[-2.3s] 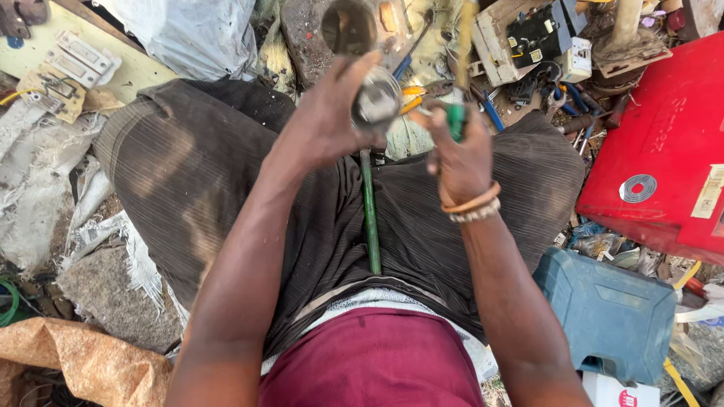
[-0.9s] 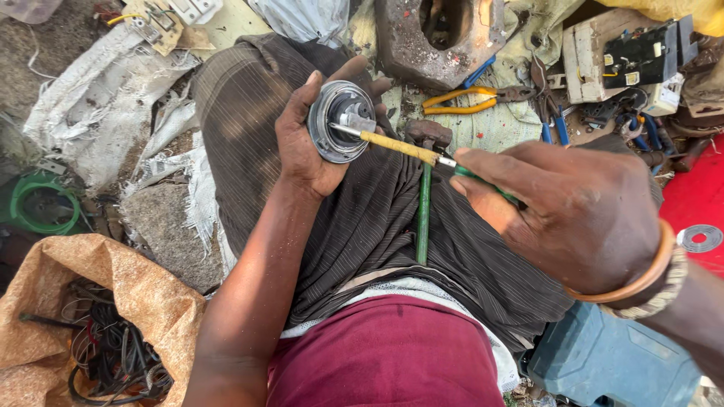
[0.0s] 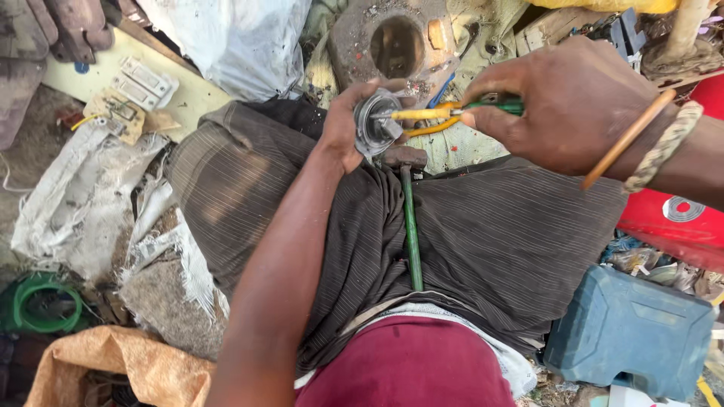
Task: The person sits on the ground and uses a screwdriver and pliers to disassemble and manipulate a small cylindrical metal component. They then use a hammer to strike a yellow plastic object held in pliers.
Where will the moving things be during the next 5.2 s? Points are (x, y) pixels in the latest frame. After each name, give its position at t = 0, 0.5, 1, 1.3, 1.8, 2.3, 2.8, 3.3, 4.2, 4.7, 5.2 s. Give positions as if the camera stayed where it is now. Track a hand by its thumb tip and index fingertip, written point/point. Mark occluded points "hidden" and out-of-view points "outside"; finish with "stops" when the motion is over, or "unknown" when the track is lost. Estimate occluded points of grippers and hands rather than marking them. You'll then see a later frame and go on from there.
green-handled screwdriver with yellow shaft: (450, 112) (435, 68) (439, 42) (416, 56) (403, 46) (391, 51) (396, 50) (396, 61) (385, 56) (455, 72) (436, 60)
round metal motor cover: (379, 122) (379, 69) (389, 62) (387, 78) (388, 68) (390, 69) (387, 64) (386, 67) (390, 67) (393, 78) (389, 73)
left hand: (369, 81)/(398, 81) (372, 37)/(368, 28) (398, 95)/(378, 25) (391, 97)/(391, 50) (389, 93)/(392, 63) (391, 93)/(392, 65) (392, 90)/(394, 63) (391, 91)/(390, 53) (393, 95)/(392, 51) (386, 92)/(409, 74) (389, 91)/(405, 76)
right hand: (481, 121)/(485, 105) (449, 81)/(453, 69) (459, 50)/(465, 28) (433, 62)/(438, 43) (413, 59)/(410, 34) (431, 53)/(403, 52) (427, 45)/(421, 39) (416, 61)/(413, 44) (411, 58)/(413, 53) (474, 79)/(479, 51) (453, 65)/(458, 41)

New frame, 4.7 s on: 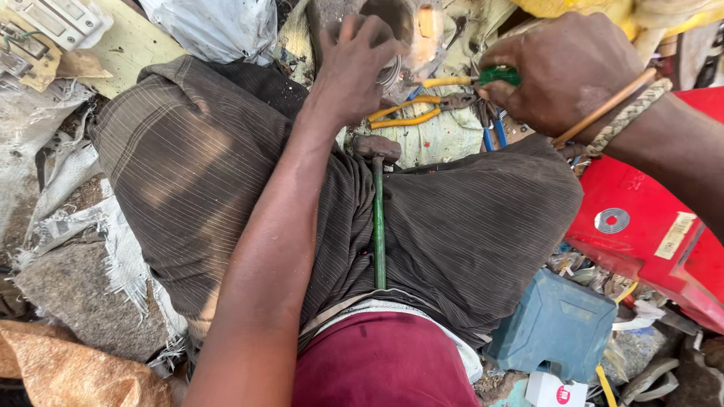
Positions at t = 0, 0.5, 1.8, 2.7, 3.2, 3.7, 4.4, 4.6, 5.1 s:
green-handled screwdriver with yellow shaft: (466, 79) (447, 62) (443, 57) (444, 58) (446, 64) (443, 74) (438, 70) (426, 70) (434, 87)
left hand: (377, 82)/(405, 67) (380, 82)/(401, 69) (378, 85)/(401, 64) (381, 87)/(399, 70) (375, 86)/(395, 72) (376, 95)/(389, 31) (375, 99)/(393, 48) (378, 104)/(391, 46) (364, 99)/(388, 41)
right hand: (486, 92)/(493, 61) (466, 72)/(472, 46) (451, 61)/(464, 36) (462, 68)/(467, 49) (468, 73)/(469, 59) (441, 78)/(448, 61) (448, 72)/(478, 60) (459, 78)/(465, 71) (464, 85)/(466, 75)

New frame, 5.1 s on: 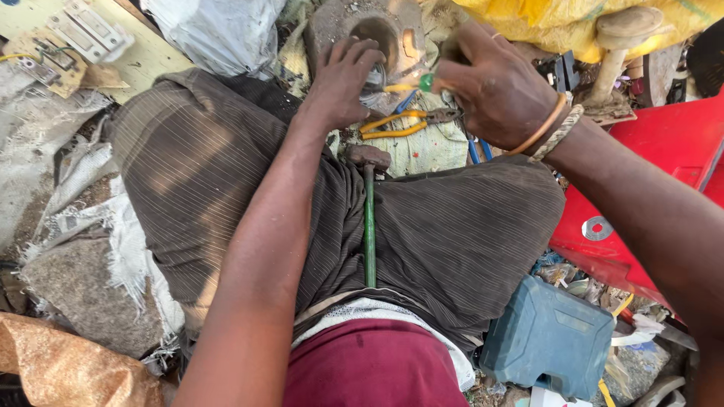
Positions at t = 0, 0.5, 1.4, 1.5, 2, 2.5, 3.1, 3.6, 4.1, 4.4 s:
green-handled screwdriver with yellow shaft: (419, 84) (424, 82) (422, 74) (424, 72) (456, 75) (461, 78) (449, 67) (447, 64) (431, 64) (430, 67)
left hand: (360, 110)/(382, 58) (358, 114)/(380, 49) (370, 120)/(380, 52) (371, 120)/(380, 53) (379, 117)/(374, 51) (378, 120)/(389, 56) (375, 100)/(392, 86) (378, 101)/(392, 86) (379, 110)/(395, 69) (381, 106)/(390, 76)
right hand: (444, 81)/(446, 73) (433, 87)/(448, 69) (403, 79)/(427, 50) (404, 83)/(427, 51) (445, 73)/(464, 54) (460, 69)/(491, 51) (442, 61)/(474, 46) (436, 58)/(478, 33) (499, 7)/(470, 35) (515, 28)/(485, 51)

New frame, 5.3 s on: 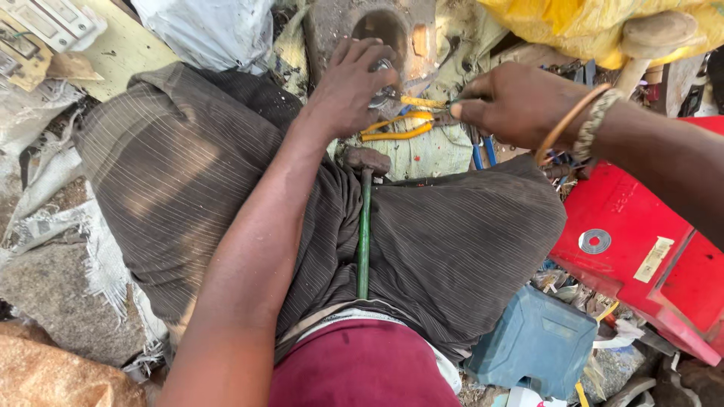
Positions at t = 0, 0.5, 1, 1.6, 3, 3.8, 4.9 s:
green-handled screwdriver with yellow shaft: (448, 105) (441, 108) (443, 105) (444, 101) (437, 84) (489, 96) (470, 101)
round metal motor cover: (382, 86) (378, 96) (380, 93) (379, 89) (379, 90) (373, 100) (387, 100)
left hand: (375, 114)/(393, 90) (377, 119)/(394, 89) (371, 113)/(395, 80) (374, 120)/(394, 75) (373, 122)/(394, 78) (376, 136)/(392, 70) (385, 126)/(403, 107)
right hand: (455, 110)/(468, 104) (464, 126)/(456, 89) (453, 112)/(461, 86) (449, 105)/(474, 80) (409, 97)/(425, 71) (466, 100)/(521, 70) (471, 101)/(565, 85)

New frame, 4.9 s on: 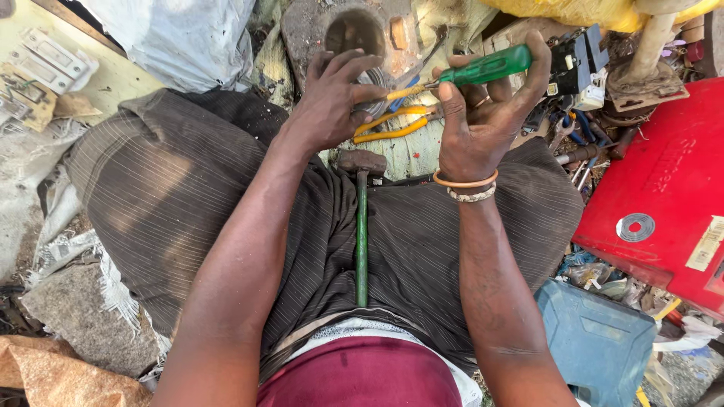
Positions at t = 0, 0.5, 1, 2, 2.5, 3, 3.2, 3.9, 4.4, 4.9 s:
green-handled screwdriver with yellow shaft: (439, 81) (431, 82) (425, 87) (427, 103) (412, 100) (415, 112) (414, 112) (393, 107) (387, 101) (384, 112)
left hand: (371, 122)/(386, 100) (371, 121)/(385, 100) (372, 121)/(387, 102) (371, 120)/(383, 67) (364, 116)/(377, 75) (377, 120)/(371, 78) (366, 121)/(375, 81) (372, 117)/(375, 79) (360, 120)/(376, 82) (360, 120)/(374, 71)
right hand: (442, 81)/(536, 47) (435, 84)/(521, 51) (451, 89)/(479, 70) (452, 101)/(453, 109) (430, 114)/(443, 102) (429, 110)/(450, 103) (447, 115)/(440, 90) (441, 113)/(440, 98) (424, 111)/(428, 90) (419, 97)/(438, 75)

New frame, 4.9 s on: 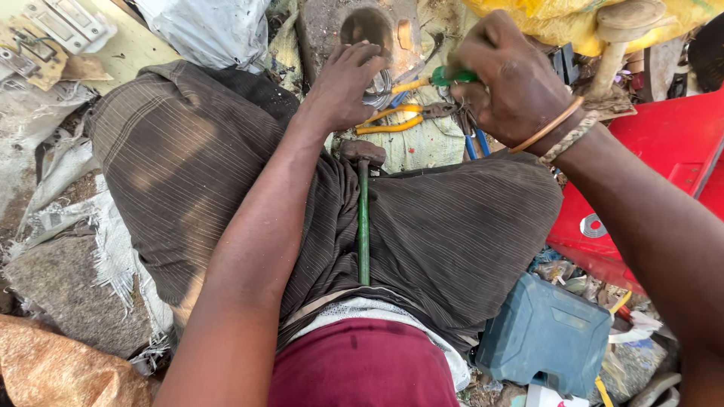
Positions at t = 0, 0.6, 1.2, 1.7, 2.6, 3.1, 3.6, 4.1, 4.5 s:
green-handled screwdriver with yellow shaft: (431, 80) (442, 85) (435, 76) (435, 121) (427, 144) (420, 160) stops
round metal motor cover: (376, 87) (375, 95) (375, 89) (372, 92) (389, 88) (382, 106) (375, 107) hidden hidden
cylindrical metal motor body: hidden hidden hidden hidden (394, 84) (461, 102) (445, 97) (425, 87) (428, 94)
left hand: (370, 111)/(387, 66) (371, 115)/(389, 68) (372, 117)/(388, 65) (373, 121)/(380, 70) (367, 56)/(399, 66) (378, 104)/(357, 75) (378, 113)/(364, 81) outside (315, 54)/(300, 30)
right hand: (446, 81)/(462, 63) (417, 86)/(441, 66) (408, 93)/(426, 63) (439, 138)/(434, 125) (370, 129)/(425, 60) (452, 108)/(466, 92) (443, 100)/(446, 86) (431, 90)/(433, 74) (410, 118)/(429, 64)

